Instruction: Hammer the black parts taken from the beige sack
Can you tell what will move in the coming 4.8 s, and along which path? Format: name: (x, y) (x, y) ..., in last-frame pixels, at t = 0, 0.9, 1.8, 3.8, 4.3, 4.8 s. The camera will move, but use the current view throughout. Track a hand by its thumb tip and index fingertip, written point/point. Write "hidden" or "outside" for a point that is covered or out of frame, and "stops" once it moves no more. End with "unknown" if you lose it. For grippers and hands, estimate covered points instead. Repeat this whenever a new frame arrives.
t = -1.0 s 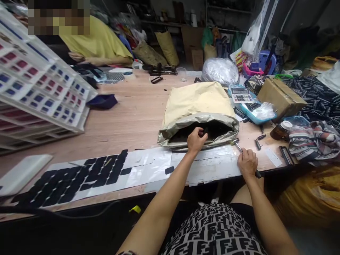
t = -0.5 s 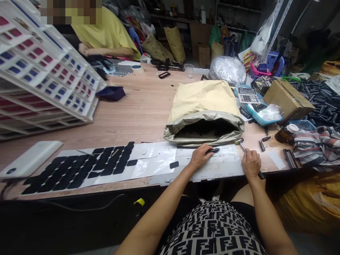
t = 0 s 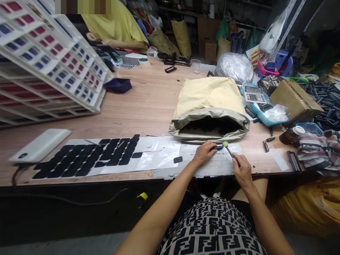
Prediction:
small hammer with yellow tip: (232, 155) (246, 151) (249, 148) stops
left hand: (216, 150)/(217, 146) (216, 151)/(217, 147) (209, 190)/(213, 187) unknown
right hand: (235, 159)/(231, 153) (248, 154)/(246, 149) (251, 153)/(251, 148) stops

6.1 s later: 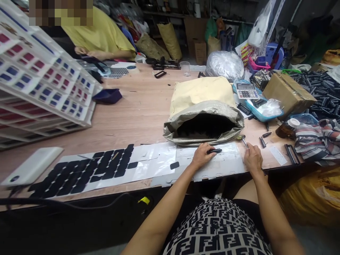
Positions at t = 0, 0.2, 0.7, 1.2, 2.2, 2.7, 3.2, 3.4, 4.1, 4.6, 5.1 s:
small hammer with yellow tip: (247, 147) (240, 151) (227, 156) (228, 155) (241, 149) (241, 149) (241, 150) (242, 149) (229, 156) (224, 157) (245, 148)
left hand: (215, 153)/(216, 150) (215, 153)/(215, 150) (215, 152)/(215, 149) (215, 152)/(215, 149) (214, 193)/(216, 184) (215, 134)/(213, 132) (215, 147)/(216, 144) (216, 152)/(217, 149) stops
right hand: (248, 149)/(247, 144) (241, 155)/(239, 148) (231, 159)/(226, 152) (230, 158)/(227, 151) (243, 153)/(243, 147) (244, 153)/(243, 148) (243, 153)/(243, 148) (244, 153)/(243, 148) (231, 159)/(227, 152) (227, 159)/(223, 154) (248, 151)/(246, 147)

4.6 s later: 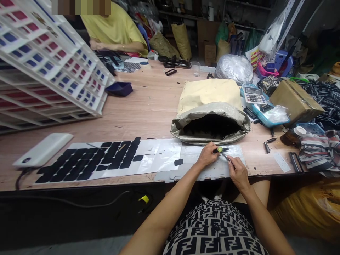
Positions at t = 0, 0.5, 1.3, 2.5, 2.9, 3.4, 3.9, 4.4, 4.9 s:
small hammer with yellow tip: (228, 159) (249, 152) (249, 152) (246, 153) (232, 158) (236, 154) (247, 151) stops
black plastic part: hidden hidden hidden (220, 151) (220, 150) (220, 150) (220, 164) hidden hidden
left hand: (219, 153)/(221, 151) (220, 152)/(221, 150) (219, 163)/(218, 158) (217, 152)/(219, 150) (218, 152)/(219, 150) (218, 151)/(219, 149) (216, 166)/(219, 164) (219, 172)/(219, 166) (217, 131)/(212, 132)
right hand: (231, 162)/(227, 156) (251, 156)/(251, 151) (251, 157)/(250, 152) (247, 158)/(245, 151) (235, 161)/(232, 155) (240, 158)/(237, 153) (249, 156)/(249, 151) stops

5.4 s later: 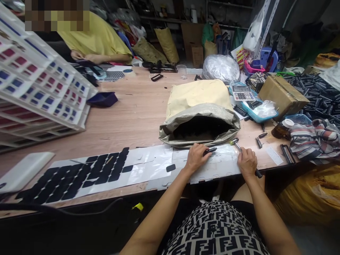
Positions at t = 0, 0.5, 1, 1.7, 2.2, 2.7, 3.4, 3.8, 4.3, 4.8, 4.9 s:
small hammer with yellow tip: (240, 149) (230, 152) (220, 157) (238, 147) (238, 148) (239, 148) (239, 149) (224, 156) (220, 158) (241, 149) (241, 149)
left hand: (210, 151)/(208, 150) (211, 153)/(211, 150) (211, 153)/(211, 150) (212, 156)/(211, 154) (213, 185)/(214, 178) (197, 130)/(193, 129) (210, 152)/(211, 150) (210, 152)/(211, 150) (210, 152)/(211, 149) (210, 152)/(211, 150) (210, 156)/(212, 154)
right hand: (242, 153)/(241, 148) (234, 156)/(230, 150) (223, 159)/(219, 154) (241, 151)/(240, 147) (241, 151)/(240, 147) (241, 152)/(240, 148) (241, 152)/(240, 148) (228, 159)/(224, 154) (223, 159)/(220, 155) (243, 153)/(242, 148) (243, 153)/(242, 148)

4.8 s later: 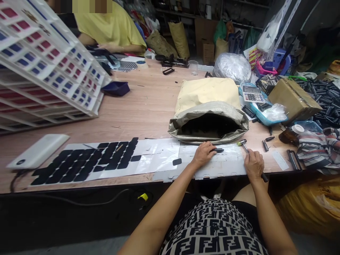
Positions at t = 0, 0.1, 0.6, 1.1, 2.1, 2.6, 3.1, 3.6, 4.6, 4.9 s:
small hammer with yellow tip: (247, 151) (247, 151) (247, 151) (246, 152) (246, 152) (238, 153) (228, 156) (241, 152) stops
black plastic part: hidden hidden hidden hidden (216, 141) (217, 149) (217, 147) (216, 148) hidden hidden
left hand: (215, 151)/(217, 149) (215, 155)/(217, 153) (211, 185)/(215, 183) (216, 165)/(216, 165) (215, 142)/(216, 141) (214, 150)/(216, 148) (215, 150)/(216, 148) (215, 150)/(216, 148) (218, 165)/(218, 164) (228, 143)/(227, 140)
right hand: (249, 155)/(248, 150) (249, 155)/(248, 150) (248, 155)/(248, 150) (248, 155)/(248, 151) (248, 156)/(248, 151) (242, 157)/(239, 152) (231, 158)/(227, 154) (242, 155)/(241, 151) (246, 155)/(245, 150) (246, 155)/(245, 150)

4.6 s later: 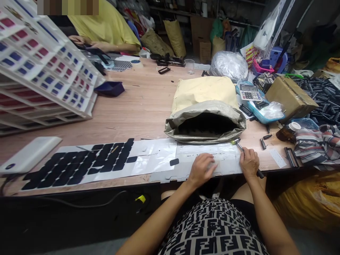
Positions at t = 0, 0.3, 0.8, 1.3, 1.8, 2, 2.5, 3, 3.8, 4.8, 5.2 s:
small hammer with yellow tip: (242, 149) (241, 149) (240, 149) (241, 150) (242, 150) (237, 152) (228, 154) (240, 150) (243, 150) stops
black plastic part: hidden hidden hidden (226, 132) (217, 148) (216, 147) (216, 147) (216, 147) hidden hidden hidden
black plastic part: hidden hidden hidden hidden hidden hidden hidden hidden hidden (218, 136) (218, 149)
left hand: (215, 164)/(215, 162) (225, 142)/(224, 139) (227, 131)/(227, 131) (227, 135)/(225, 133) (216, 150)/(217, 147) (214, 150)/(216, 148) (214, 149)/(216, 147) (214, 150)/(216, 148) (208, 187)/(211, 183) (219, 137)/(217, 136) (216, 150)/(216, 147)
right hand: (243, 153)/(243, 149) (243, 153)/(243, 149) (243, 154)/(242, 149) (243, 154)/(242, 150) (244, 153)/(242, 149) (239, 155)/(237, 151) (230, 157)/(227, 152) (241, 153)/(239, 149) (245, 153)/(244, 149) stops

